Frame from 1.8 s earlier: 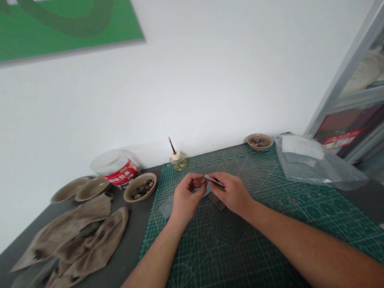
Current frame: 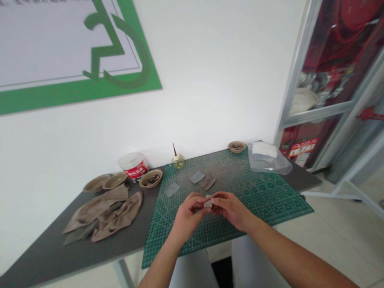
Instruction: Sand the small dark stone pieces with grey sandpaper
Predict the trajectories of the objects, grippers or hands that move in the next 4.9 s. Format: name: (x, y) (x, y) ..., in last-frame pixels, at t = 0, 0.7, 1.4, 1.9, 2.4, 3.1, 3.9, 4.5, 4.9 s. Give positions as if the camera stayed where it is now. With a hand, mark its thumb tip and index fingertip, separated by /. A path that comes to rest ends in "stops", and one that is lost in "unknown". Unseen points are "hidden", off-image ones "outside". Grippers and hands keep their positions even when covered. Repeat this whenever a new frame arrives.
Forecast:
small dark stone: (208, 204) (212, 206) (229, 188) (211, 201) (215, 204) (212, 204) (212, 202) stops
left hand: (209, 210)/(210, 204) (213, 211)/(214, 205) (210, 209)/(216, 203) (205, 205)/(212, 200) (206, 205)/(211, 200) (203, 206)/(211, 200) stops
right hand: (213, 202)/(209, 201) (216, 204)/(213, 208) (226, 192)/(225, 186) (212, 206)/(212, 205) (215, 208)/(214, 209) (213, 208)/(213, 209) (213, 206)/(212, 207) (212, 206)/(213, 209) (212, 202)/(213, 205)

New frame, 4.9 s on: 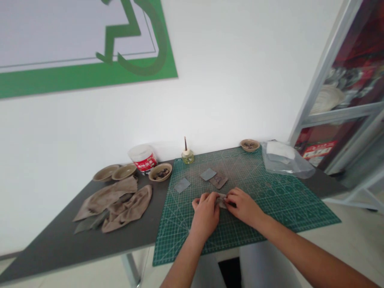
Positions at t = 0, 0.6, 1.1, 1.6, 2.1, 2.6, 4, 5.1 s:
small dark stone: (225, 200) (217, 201) hidden hidden hidden hidden hidden (209, 168)
worn brownish sandpaper piece with pale back: (221, 200) (225, 198) (227, 203) (241, 190) (242, 161) hidden (251, 167) (251, 167)
worn grey-brown sandpaper piece with white back: (219, 179) (219, 179) (219, 179) (219, 179) (219, 179) (219, 179) (218, 180) (215, 169)
left hand: (216, 204)/(222, 199) (217, 208)/(222, 203) (214, 201)/(214, 199) (214, 201)/(214, 198) (214, 202)/(213, 199) (214, 200)/(212, 198) (212, 198)/(209, 198) (211, 169)/(209, 171)
right hand: (227, 202)/(227, 204) (221, 205)/(222, 192) (226, 207)/(224, 195) (242, 194)/(241, 190) (242, 163)/(244, 160) (239, 164)/(245, 159) (217, 188)/(220, 177) (213, 169)/(210, 168)

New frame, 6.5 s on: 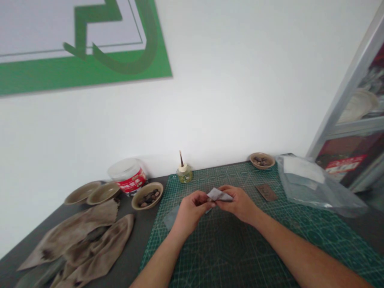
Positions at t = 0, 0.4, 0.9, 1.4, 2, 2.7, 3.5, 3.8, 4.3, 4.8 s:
left hand: (214, 206)/(209, 203) (214, 207)/(210, 205) (213, 207)/(211, 209) (214, 206)/(210, 207) (216, 206)/(213, 207) (216, 206)/(214, 206) (217, 208)/(216, 206) (216, 208)/(216, 206) (212, 203)/(211, 201) (212, 202)/(210, 203)
right hand: (217, 204)/(213, 200) (216, 204)/(212, 202) (217, 205)/(212, 203) (217, 203)/(211, 202) (218, 202)/(212, 202) (217, 202)/(210, 200) (217, 204)/(211, 202) (218, 206)/(212, 203) (217, 201)/(211, 196) (219, 202)/(208, 189)

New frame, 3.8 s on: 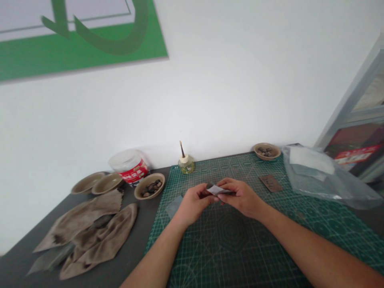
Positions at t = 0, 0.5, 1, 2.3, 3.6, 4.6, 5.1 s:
small dark stone: (214, 196) (212, 190) (210, 190) (208, 190) (210, 186) (212, 188) (209, 189)
worn grey-brown sandpaper piece with white back: (218, 190) (220, 188) (214, 188) (213, 192) (223, 183) (218, 189) (215, 195)
left hand: (218, 200)/(218, 197) (215, 194)/(213, 192) (214, 193)/(212, 194) (213, 191)/(209, 191) (212, 189)/(206, 185) (214, 191)/(212, 191) (215, 191)/(212, 194)
right hand: (220, 197)/(214, 195) (219, 192)/(213, 188) (221, 193)/(209, 180) (222, 198)/(209, 179) (227, 186)/(219, 174) (222, 194)/(211, 180) (219, 197)/(208, 183)

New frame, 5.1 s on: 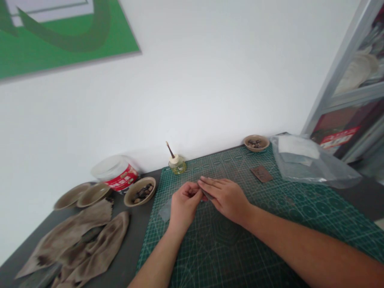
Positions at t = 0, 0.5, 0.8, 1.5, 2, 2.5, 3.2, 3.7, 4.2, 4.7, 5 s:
small dark stone: (200, 188) (200, 186) (198, 182) (199, 185) (197, 183) (209, 187) (263, 221) (248, 224) (247, 227) (231, 230) (231, 232)
worn grey-brown sandpaper piece with white back: (206, 193) (207, 191) (208, 185) (207, 190) (215, 179) (237, 216) (250, 227) (242, 227) (234, 229) (226, 233) (225, 232)
left hand: (206, 190)/(203, 192) (205, 188)/(202, 188) (203, 186)/(197, 185) (206, 189)/(199, 193) (200, 187)/(195, 186) (214, 195)/(211, 189) (242, 224)/(244, 219) (234, 240)/(243, 238) (227, 243)/(236, 236) (226, 243)/(228, 227) (228, 244)/(227, 228)
right hand: (211, 194)/(198, 182) (212, 193)/(200, 179) (214, 190)/(203, 175) (211, 194)/(199, 180) (217, 183)/(210, 172) (242, 218)/(238, 197) (272, 219)/(259, 212) (255, 228)/(249, 217) (252, 232)/(247, 221) (237, 238)/(232, 233) (236, 238)/(234, 237)

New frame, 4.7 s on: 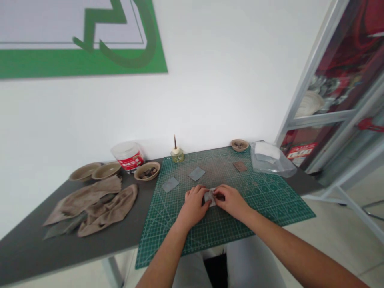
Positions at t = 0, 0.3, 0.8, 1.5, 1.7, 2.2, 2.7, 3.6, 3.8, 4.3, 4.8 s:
small dark stone: (214, 194) (213, 197) (215, 196) (214, 200) (212, 198) (224, 182) (223, 181) (223, 180) (224, 182) (224, 183) (219, 190)
right hand: (216, 199)/(214, 196) (216, 200)/(215, 200) (215, 200)/(214, 199) (215, 202)/(214, 202) (214, 202)/(213, 201) (227, 180)/(223, 178) (225, 185)/(223, 177) (227, 182)/(223, 177) (227, 184)/(223, 179) (227, 185)/(222, 179) (220, 192)/(214, 186)

